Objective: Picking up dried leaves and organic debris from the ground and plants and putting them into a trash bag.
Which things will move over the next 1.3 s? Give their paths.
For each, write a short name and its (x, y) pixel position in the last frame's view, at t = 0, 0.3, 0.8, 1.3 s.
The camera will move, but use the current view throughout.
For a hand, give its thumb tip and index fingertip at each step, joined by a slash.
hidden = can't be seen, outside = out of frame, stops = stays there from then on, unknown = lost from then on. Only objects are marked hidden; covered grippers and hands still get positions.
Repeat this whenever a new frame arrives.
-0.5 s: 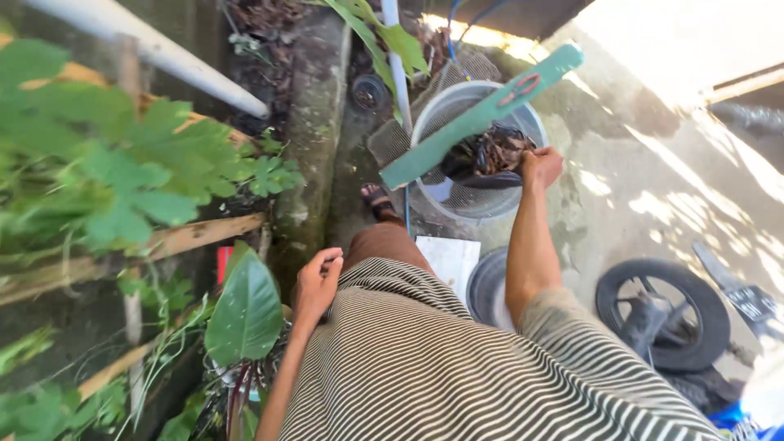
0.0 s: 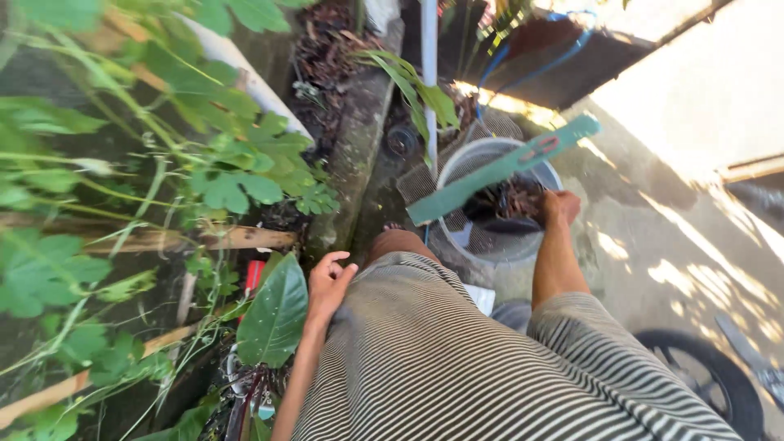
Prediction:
left hand: (353, 265)/(348, 254) (350, 269)/(349, 242) (343, 258)/(342, 240) (365, 253)/(337, 228)
right hand: (547, 192)/(549, 193) (533, 163)/(537, 164) (461, 132)/(468, 124) (477, 188)/(490, 171)

